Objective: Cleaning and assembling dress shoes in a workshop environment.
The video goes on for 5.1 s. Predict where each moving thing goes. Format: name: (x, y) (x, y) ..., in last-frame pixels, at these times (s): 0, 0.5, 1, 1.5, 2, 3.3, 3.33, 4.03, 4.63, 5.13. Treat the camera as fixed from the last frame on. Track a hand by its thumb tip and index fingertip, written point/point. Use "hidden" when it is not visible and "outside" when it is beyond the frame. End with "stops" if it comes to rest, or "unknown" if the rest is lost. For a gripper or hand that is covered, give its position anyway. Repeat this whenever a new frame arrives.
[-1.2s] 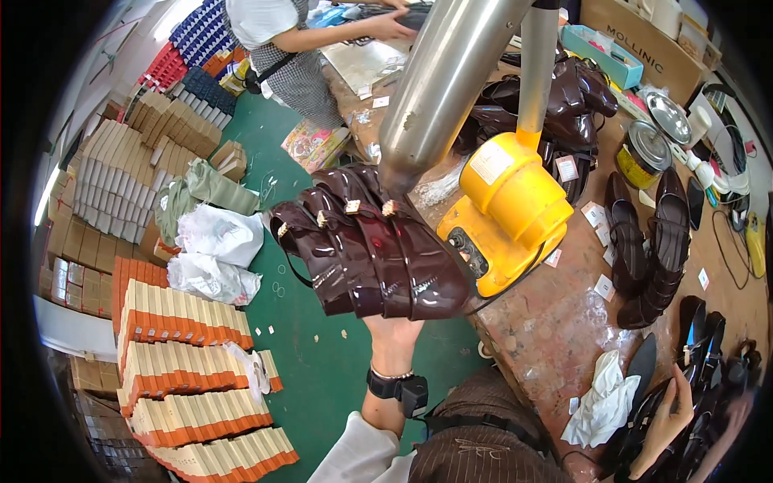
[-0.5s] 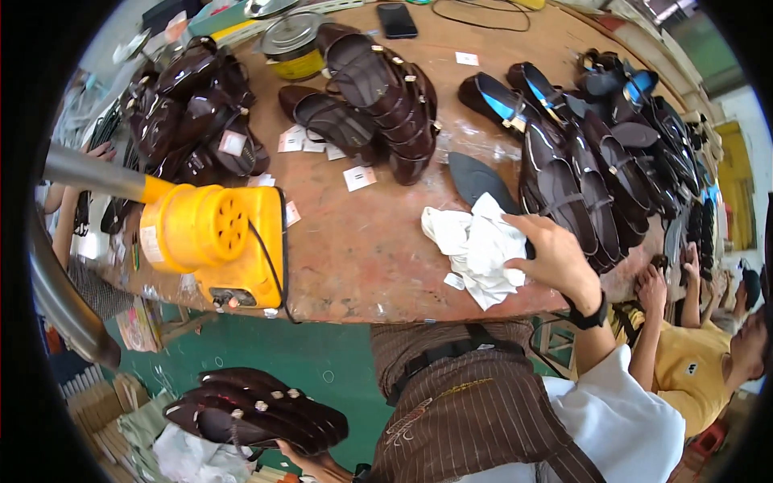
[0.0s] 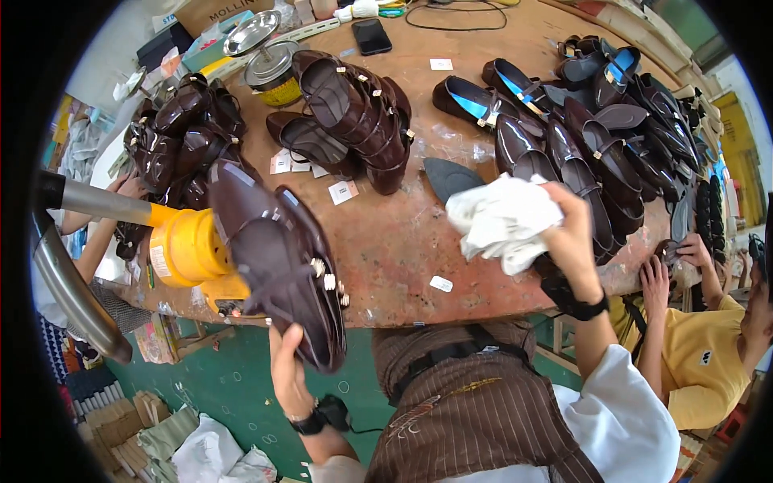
stack of glossy brown dress shoes: (280, 263) (283, 246) (283, 246) (283, 246) (292, 240) (335, 247) (334, 246) (341, 244) (387, 256) (378, 282)
white cleaning cloth: (502, 221) (462, 223) (335, 242) (329, 316) outside (258, 56) (256, 54) (264, 22) (375, 285) (359, 231)
left hand: (294, 327)/(286, 302) (298, 304)/(251, 279) (369, 273)/(323, 252) (341, 276)/(321, 244) (287, 302)/(264, 300) (354, 305)/(313, 295) (353, 304)/(312, 295) (344, 306)/(295, 288) (393, 307)/(326, 292) (399, 313)/(311, 305)
right hand: (530, 220)/(524, 202) (490, 239)/(493, 199) (394, 316)/(384, 177) (343, 371)/(318, 310) outside (267, 54)/(257, 51) (267, 55)/(260, 53) (265, 10)/(262, 10) (389, 292)/(365, 278) (380, 270)/(354, 252)

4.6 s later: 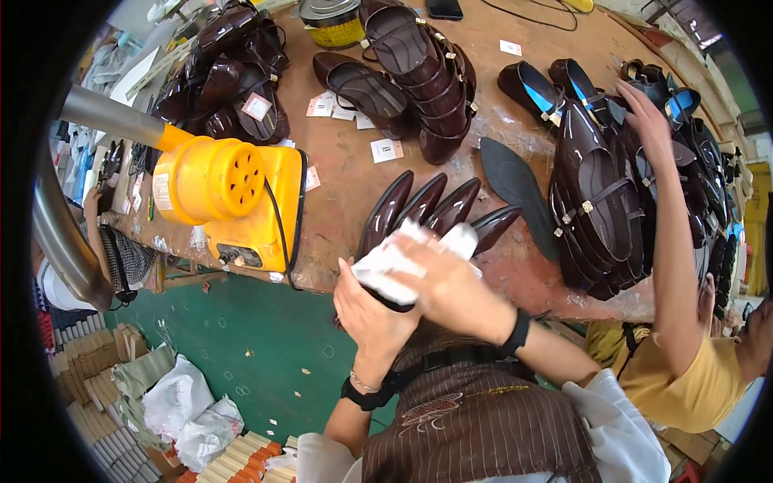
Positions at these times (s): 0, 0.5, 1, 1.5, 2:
stack of glossy brown dress shoes: (423, 229) (407, 256) (416, 248) (418, 248) (389, 274)
white cleaning cloth: (408, 260) (402, 196) (430, 287) (549, 226) (505, 176)
left hand: (416, 286)/(351, 257) (422, 293)/(334, 269) (382, 313)/(340, 246) (411, 299)/(356, 244) (410, 333)/(401, 310)
right hand: (422, 270)/(399, 250) (415, 244)/(391, 218) (470, 314)/(448, 292) (537, 269)/(537, 230) (496, 212)/(486, 174)

